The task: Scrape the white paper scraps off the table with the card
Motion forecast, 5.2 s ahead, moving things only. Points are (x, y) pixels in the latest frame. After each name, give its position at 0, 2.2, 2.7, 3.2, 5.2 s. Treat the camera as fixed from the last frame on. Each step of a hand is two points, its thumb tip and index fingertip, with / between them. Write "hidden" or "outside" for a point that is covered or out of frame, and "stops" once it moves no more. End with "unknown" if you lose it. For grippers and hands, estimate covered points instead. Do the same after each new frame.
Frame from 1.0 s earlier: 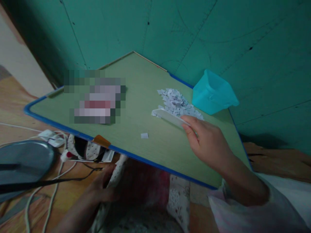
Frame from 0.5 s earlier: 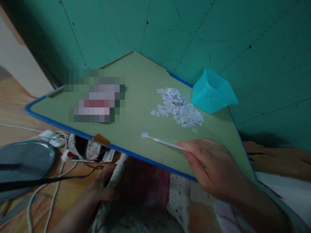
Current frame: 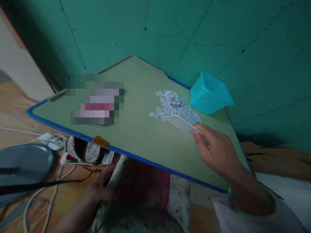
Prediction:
white card: (182, 125) (166, 148) (164, 148) (150, 195) hidden
fabric-lined wicker basket: (145, 197) (147, 201) (146, 201) (144, 202) outside
right hand: (194, 135)/(190, 128) (175, 140)/(168, 138) (172, 139)/(166, 136) (175, 208)/(164, 201) unknown

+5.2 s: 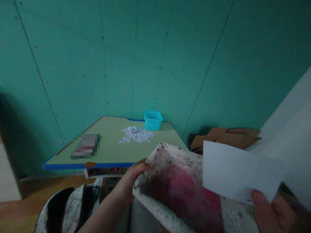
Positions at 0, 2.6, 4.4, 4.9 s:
white card: (241, 173) (184, 131) (158, 129) (149, 129)
fabric-lined wicker basket: (190, 193) (168, 122) stops
turquoise plastic tub: (153, 120) (150, 164) (115, 204) (114, 188)
left hand: (150, 168)/(155, 163) (132, 154)/(132, 155) (92, 202)/(89, 197) (99, 184)/(95, 177)
right hand: (248, 191)/(242, 187) (182, 139)/(180, 139) (161, 129)/(161, 131) (153, 132)/(153, 132)

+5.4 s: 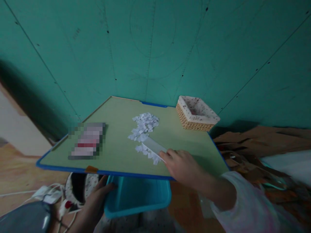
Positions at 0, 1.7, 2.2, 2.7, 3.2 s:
white card: (155, 147) (158, 154) (159, 164) (158, 171) (150, 183)
turquoise plastic tub: (138, 194) (139, 197) (140, 197) (144, 199) (146, 201)
pile of white paper scraps: (147, 138) (142, 158) (141, 162) (140, 168) (128, 166)
left hand: (116, 183)/(114, 170) (117, 187)/(114, 171) (119, 187)/(117, 171) (123, 186)/(121, 170) (127, 188)/(125, 176)
right hand: (168, 161)/(161, 157) (165, 151)/(167, 153) (166, 160)/(167, 162) (168, 170)/(169, 174) (166, 191)/(165, 191)

